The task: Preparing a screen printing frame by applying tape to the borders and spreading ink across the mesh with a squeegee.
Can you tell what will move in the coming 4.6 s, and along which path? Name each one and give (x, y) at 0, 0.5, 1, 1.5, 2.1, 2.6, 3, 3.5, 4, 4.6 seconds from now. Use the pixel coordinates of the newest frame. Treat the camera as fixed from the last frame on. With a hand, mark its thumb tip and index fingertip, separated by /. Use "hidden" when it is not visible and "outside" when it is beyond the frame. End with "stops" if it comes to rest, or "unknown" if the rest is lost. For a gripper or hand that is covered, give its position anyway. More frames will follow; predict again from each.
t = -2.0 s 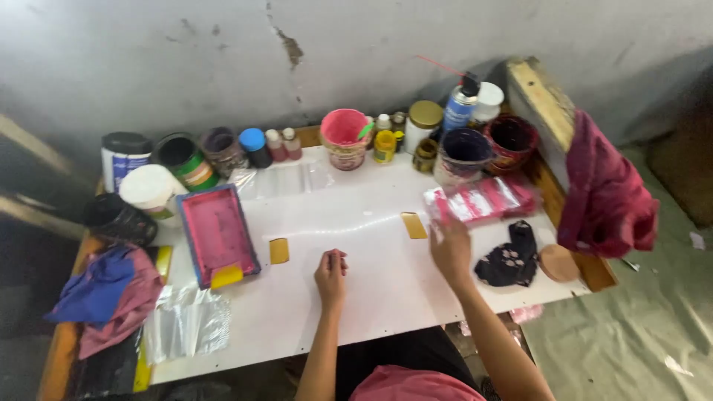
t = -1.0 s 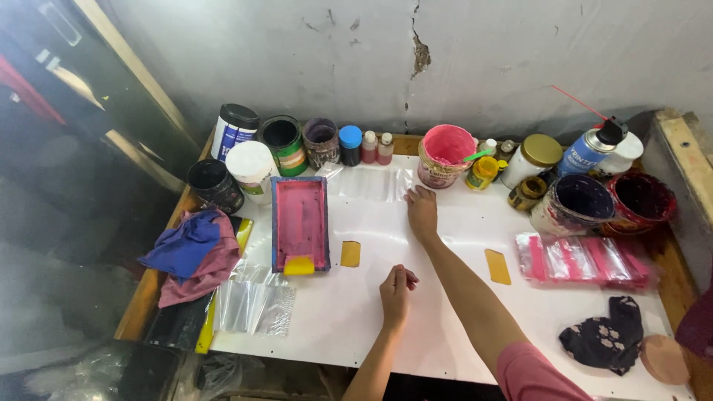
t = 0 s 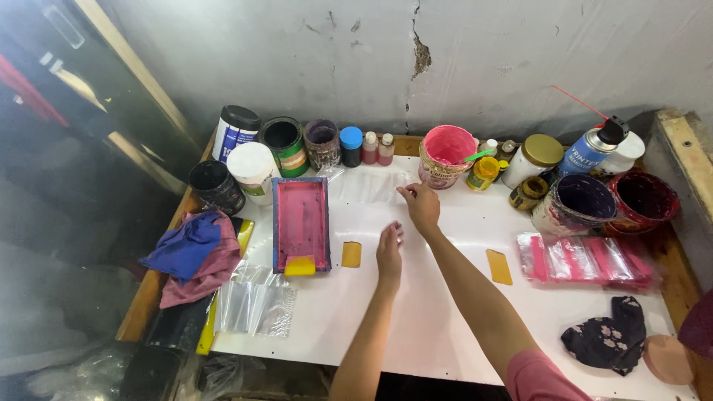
clear plastic bag strip: (368, 186) (367, 185) (380, 194) (394, 194) (425, 223) (439, 252) (444, 259) (447, 261) (444, 283) (433, 260)
left hand: (391, 226)/(398, 224) (383, 185)/(378, 184) (354, 175)/(344, 175) (346, 170)/(327, 167) (358, 175)/(363, 177) (389, 195)/(375, 176) (439, 293)/(433, 253) (435, 262)/(436, 255) (412, 262)/(409, 257) (381, 239)/(374, 229)
right hand: (399, 187)/(404, 191) (397, 188)/(400, 190) (417, 193)/(419, 193) (449, 202)/(452, 203) (468, 259)/(472, 261) (491, 300)/(491, 284) (495, 299)/(487, 288) (496, 300)/(499, 293) (498, 296)/(505, 280) (495, 269)/(500, 260)

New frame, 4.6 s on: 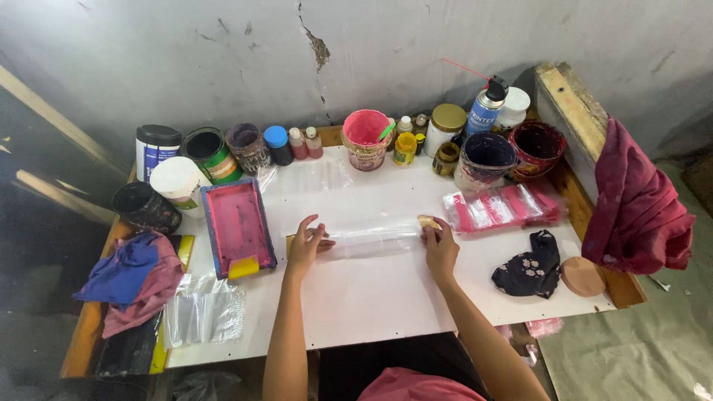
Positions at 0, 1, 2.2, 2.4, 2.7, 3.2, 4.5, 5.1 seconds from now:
left hand: (321, 224)/(316, 217) (325, 229)/(322, 230) (352, 245)/(346, 230) (353, 243)/(345, 227) (350, 241)/(342, 226) stops
right hand: (429, 228)/(433, 220) (418, 224)/(431, 210) (388, 230)/(399, 218) (388, 229)/(399, 216) (394, 226)/(409, 213) (397, 222)/(420, 212) (394, 203)/(405, 190) (399, 213)/(418, 200)

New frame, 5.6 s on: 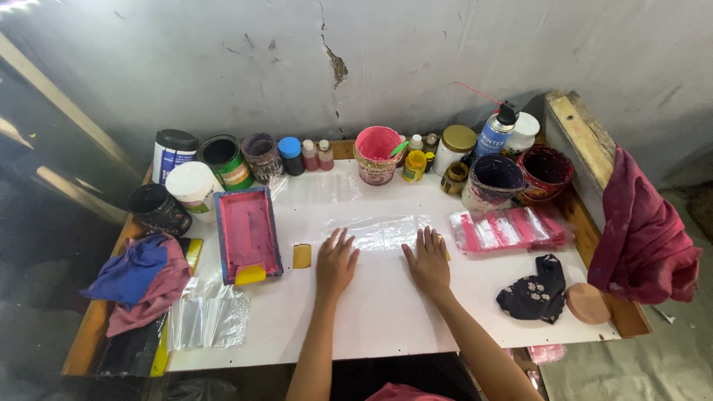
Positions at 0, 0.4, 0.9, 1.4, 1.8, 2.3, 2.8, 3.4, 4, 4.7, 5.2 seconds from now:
left hand: (358, 250)/(355, 238) (398, 243)/(388, 230) (344, 237)/(332, 226) (352, 254)/(339, 242) (351, 254)/(338, 242) (352, 255)/(339, 242) (351, 254)/(334, 242) (349, 254)/(328, 244) (340, 242)/(322, 233) (339, 238)/(322, 231) (330, 244)/(324, 233)
right hand: (403, 244)/(419, 232) (406, 243)/(422, 233) (407, 242)/(423, 233) (409, 242)/(429, 232) (380, 243)/(392, 225) (391, 239)/(401, 223) (406, 248)/(420, 235) (409, 248)/(422, 235) (411, 248)/(426, 240) stops

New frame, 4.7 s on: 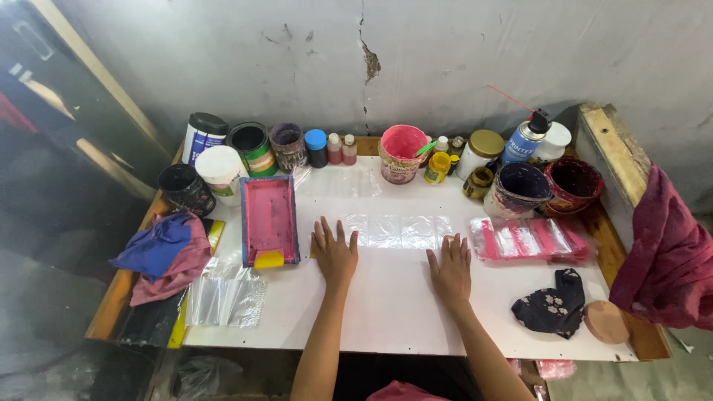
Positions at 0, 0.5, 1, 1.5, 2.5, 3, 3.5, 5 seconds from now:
blue screen printing frame with pink mesh: (270, 219) (270, 219) (270, 219) (267, 220) (421, 223) (444, 231) stops
yellow squeegee: (269, 260) (269, 260) (269, 260) (265, 260) (420, 262) (449, 265) stops
left hand: (356, 231)/(340, 224) (348, 236)/(342, 225) (246, 245)/(234, 240) (244, 252)/(243, 245) (397, 251)/(391, 242) (425, 258)/(420, 244) (424, 259)/(421, 247) (421, 259)/(415, 244)
right hand: (429, 249)/(445, 240) (431, 248)/(447, 239) (407, 260)/(403, 251) (293, 268)/(299, 247) (444, 268)/(452, 254) (470, 270)/(475, 259) (469, 270)/(474, 259) (444, 219)/(456, 208)

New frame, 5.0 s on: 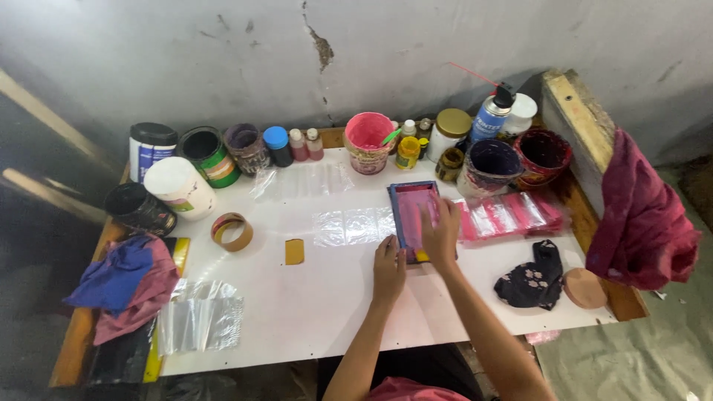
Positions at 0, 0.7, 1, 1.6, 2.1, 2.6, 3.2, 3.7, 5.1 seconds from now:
green-handled ink spatula: (390, 137) (395, 140) (407, 151) (463, 238) (454, 244) (452, 249) (445, 239) (449, 246) (383, 143)
right hand: (420, 207)/(431, 195) (386, 135)/(389, 137) (425, 155)/(424, 155) (484, 249)/(481, 248) (467, 254)/(468, 254) (464, 258)/(465, 259) (455, 248)/(455, 248) (458, 252)/(460, 254) (431, 263)/(423, 245)

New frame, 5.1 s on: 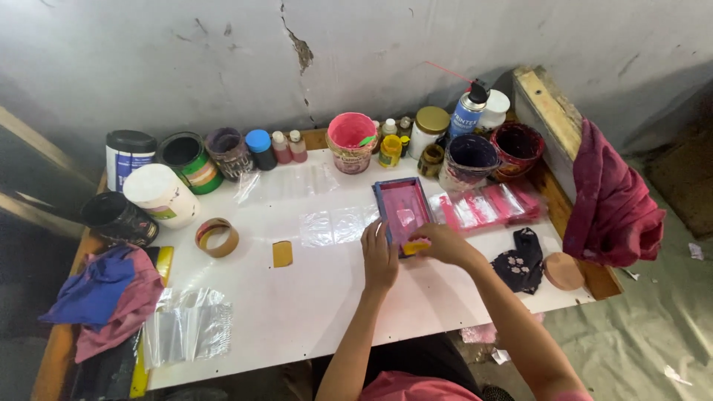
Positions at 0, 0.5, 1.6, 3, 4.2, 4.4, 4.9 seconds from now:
yellow squeegee: (414, 247) (409, 240) (404, 218) (399, 206) (404, 221) (407, 232) (402, 195)
left hand: (393, 240)/(388, 221) (392, 239)/(385, 223) (422, 255)/(387, 221) stops
right hand: (419, 257)/(410, 240) (412, 242)/(406, 235) (410, 220)/(403, 218) (396, 211)/(403, 213) (408, 221)/(402, 219) (412, 233)/(406, 232) (405, 196)/(400, 193)

